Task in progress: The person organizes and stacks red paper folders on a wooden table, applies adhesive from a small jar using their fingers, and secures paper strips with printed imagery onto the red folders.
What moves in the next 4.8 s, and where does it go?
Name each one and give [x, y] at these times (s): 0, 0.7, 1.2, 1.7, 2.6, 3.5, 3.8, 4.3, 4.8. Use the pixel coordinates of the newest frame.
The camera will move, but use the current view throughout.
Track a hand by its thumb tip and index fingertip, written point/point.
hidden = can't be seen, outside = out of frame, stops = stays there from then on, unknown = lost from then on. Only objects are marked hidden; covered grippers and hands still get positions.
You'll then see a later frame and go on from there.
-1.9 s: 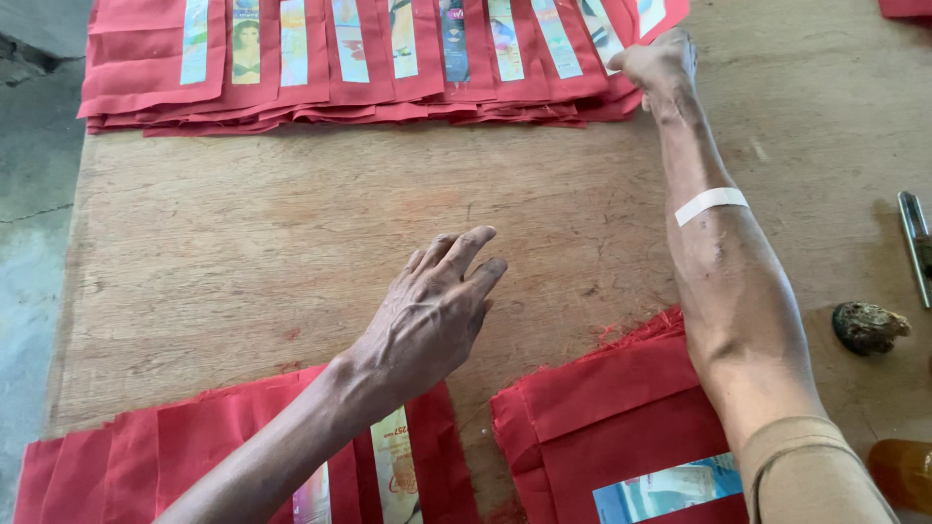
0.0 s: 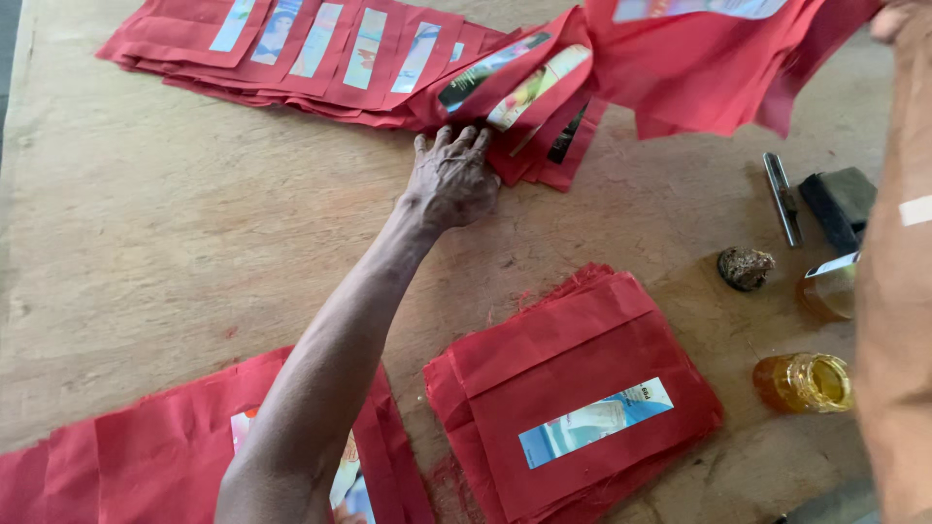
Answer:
bunch of red folders with picture strips: hidden hidden [452, 197] [401, 286] [198, 197] outside [153, 396] [150, 416] [205, 437]
red folder with pastel strip: hidden hidden hidden hidden hidden hidden [7, 452] [24, 456] [65, 452]

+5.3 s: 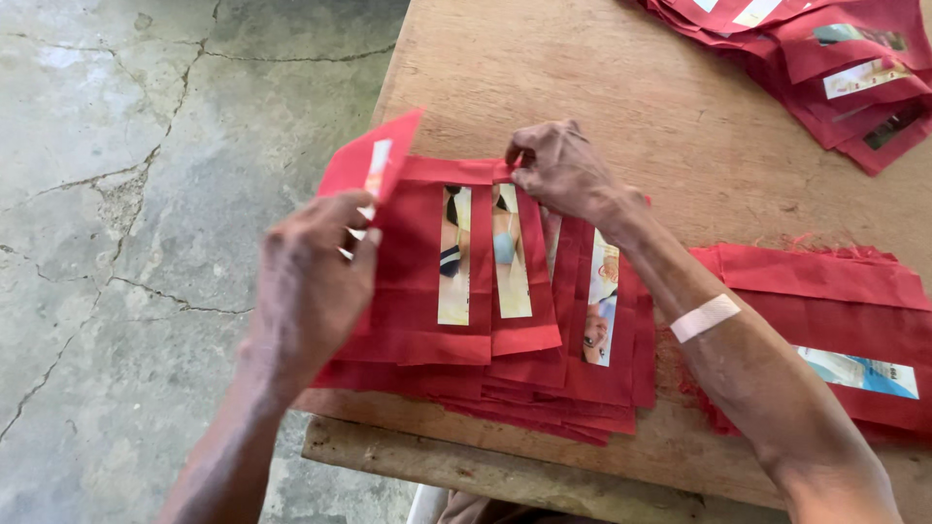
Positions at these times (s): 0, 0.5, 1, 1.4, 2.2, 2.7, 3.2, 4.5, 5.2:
bunch of red folders with picture strips: [449, 262] [448, 268] [445, 266] [454, 272] [471, 255] stops
red folder with pastel strip: [364, 182] [344, 247] [297, 211] [307, 150] [363, 235] stops
bunch of red folders with dark strips: [859, 76] [859, 76] [859, 76] [859, 76] [859, 76] [859, 76] [870, 70] outside [910, 167]
left hand: [370, 238]/[372, 213] [412, 262]/[403, 224] [270, 176]/[270, 153] [362, 218]/[375, 191] [574, 237]/[571, 197] [671, 110]/[697, 66] [742, 106]/[782, 30] [813, 162]/[847, 121] [765, 171]/[796, 121]
right hand: [517, 166]/[511, 162] [513, 179]/[520, 168] [492, 210]/[484, 181] [511, 215]/[508, 191] [633, 173]/[643, 134] [894, 151]/[900, 165] [862, 109]/[858, 124] outside [845, 188]/[887, 195]

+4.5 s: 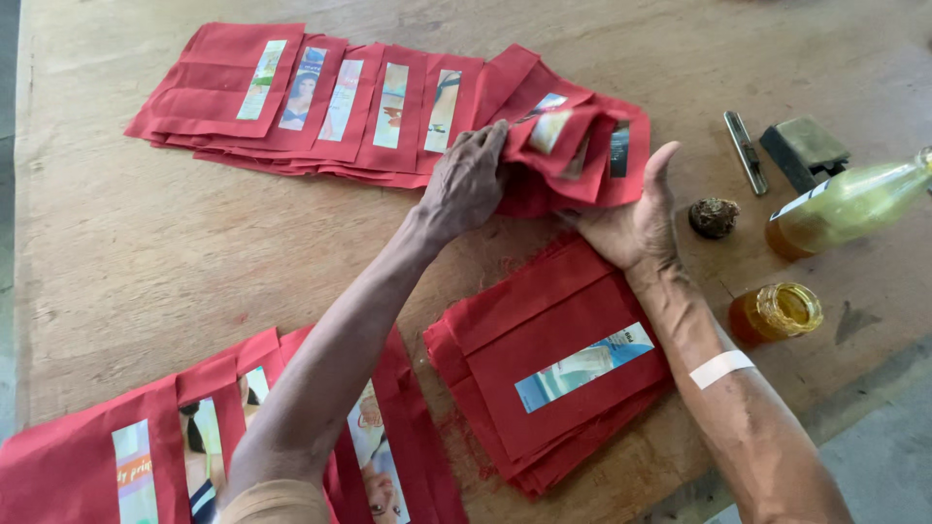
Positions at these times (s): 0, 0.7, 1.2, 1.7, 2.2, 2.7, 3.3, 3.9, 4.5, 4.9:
bunch of red folders with dark strips: [561, 134] [578, 129] [632, 107] [691, 47] [427, 257] [259, 430] [288, 450] stops
bunch of red folders with light picture strips: [415, 114] [415, 114] [415, 114] [415, 114] [415, 114] [415, 114] [415, 114] [415, 114] [447, 112] [435, 110]
left hand: [499, 166]/[503, 121] [476, 183]/[473, 131] [480, 189]/[478, 140] [531, 155]/[584, 221] [27, 311]/[174, 240] outside/[87, 458] outside [302, 334]/[294, 280] [343, 183]/[306, 111] [416, 189]/[407, 127]
right hand: [684, 147]/[591, 118] [547, 164]/[582, 152] [668, 92]/[671, 72] outside [382, 451]/[403, 342] outside outside [472, 265]/[452, 263] [464, 137]/[468, 145] [488, 147]/[473, 143]

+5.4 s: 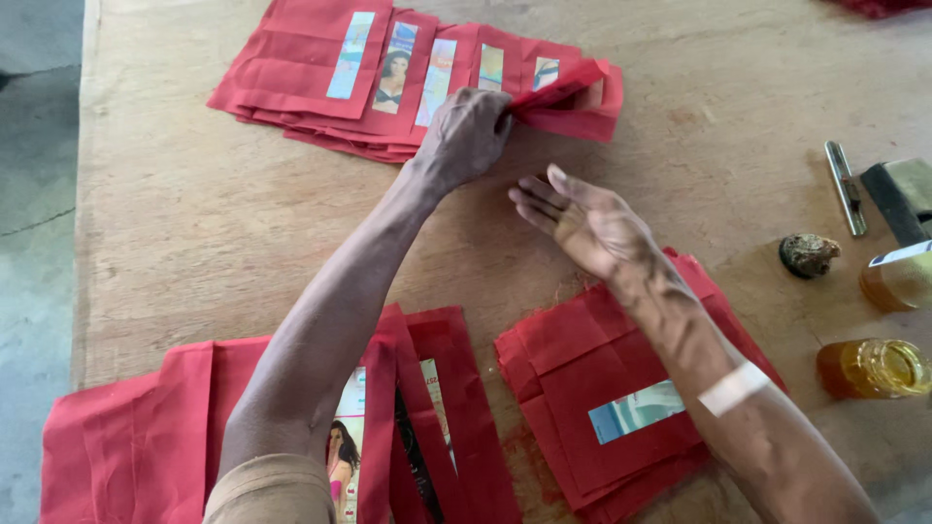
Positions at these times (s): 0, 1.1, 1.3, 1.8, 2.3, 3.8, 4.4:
bunch of red folders with light picture strips: [536, 87] [555, 103] [569, 102] [757, 63] [752, 74] [171, 428] [249, 462]
bunch of red folders with portrait strip: [342, 73] [391, 83] [396, 81] [424, 85] [403, 110] stops
left hand: [509, 118]/[504, 123] [470, 159]/[473, 118] [467, 160]/[472, 118] [473, 158]/[491, 109] [670, 132]/outside outside outside
right hand: [565, 174]/[552, 173] [549, 138]/[570, 131] [594, 122]/[611, 121] outside outside outside [438, 399]/[409, 389]

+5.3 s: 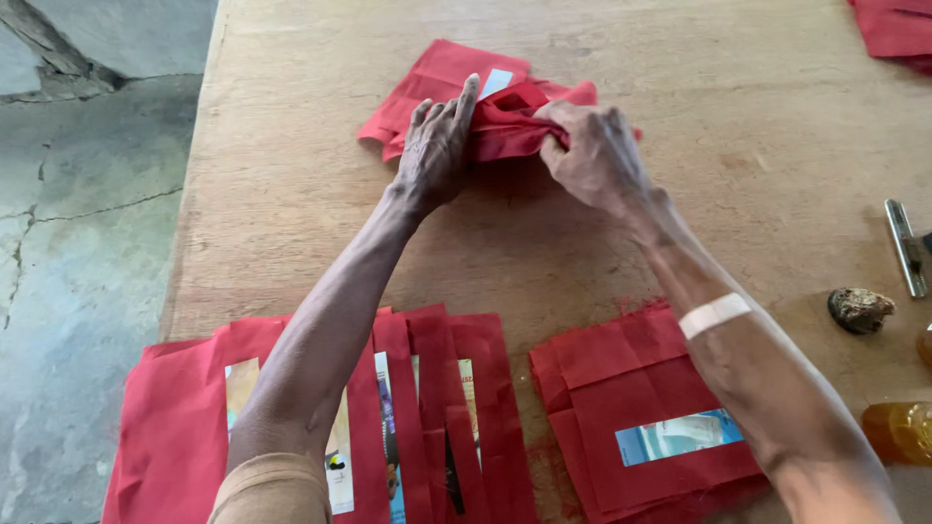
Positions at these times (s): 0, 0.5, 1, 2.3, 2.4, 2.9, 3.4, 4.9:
bunch of red folders with portrait strip: [488, 114] [536, 157] [219, 155] [312, 450] [316, 443] [400, 351] stops
frayed stack of red folders: [658, 422] [658, 422] [658, 422] [658, 422] [658, 422] [658, 422] [658, 422] [723, 377]
red folder with blue strip: [673, 422] [673, 422] [673, 422] [673, 422] [673, 422] [673, 422] [673, 422] [711, 362]
small glass jar of amber glue: [900, 434] [900, 434] [900, 434] [900, 434] [900, 434] [900, 434] [900, 434] outside
left hand: [470, 154]/[468, 76] [479, 131]/[487, 131] [34, 157]/[76, 136] [337, 506]/[326, 438] [342, 485]/[328, 418] [349, 477]/[323, 405] [614, 396]/[596, 323] [724, 319]/[729, 247]
right hand: [545, 143]/[540, 108] [594, 167]/[575, 73] [401, 176]/[354, 152] [438, 420]/[458, 370] [427, 419]/[453, 365] [515, 464]/[527, 424] outside [927, 420]/outside

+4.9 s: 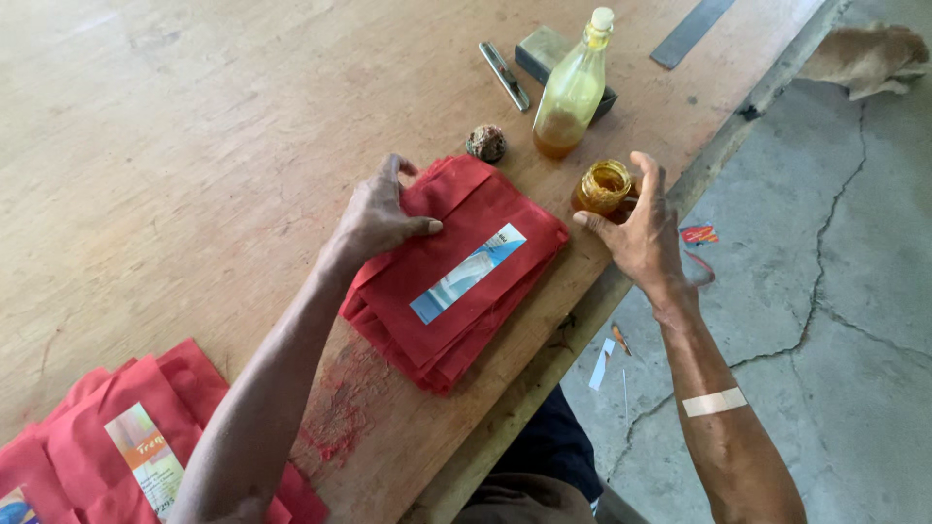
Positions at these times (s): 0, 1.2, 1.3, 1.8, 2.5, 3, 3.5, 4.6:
frayed stack of red folders: [454, 272] [490, 222] [474, 225] [457, 223] [474, 228] stops
red folder with blue strip: [459, 265] [493, 213] [476, 218] [456, 211] [459, 214] [447, 190] [410, 119] [530, 313]
small glass jar of amber glue: [601, 191] [613, 156] [609, 179] [595, 210] [613, 207] stops
left hand: [438, 228]/[412, 171] [476, 174]/[467, 125] [460, 177]/[452, 127] [435, 170]/[422, 158] [432, 160]/[425, 149] [415, 106]/[416, 105] [267, 49]/[306, 41] [508, 301]/[511, 254]
right hand: [576, 219]/[638, 156] [591, 189]/[644, 119] [587, 207]/[642, 135] [579, 249]/[621, 148] [589, 242]/[620, 134] [507, 291]/[497, 256] [507, 281]/[508, 241] [620, 239]/[609, 194]

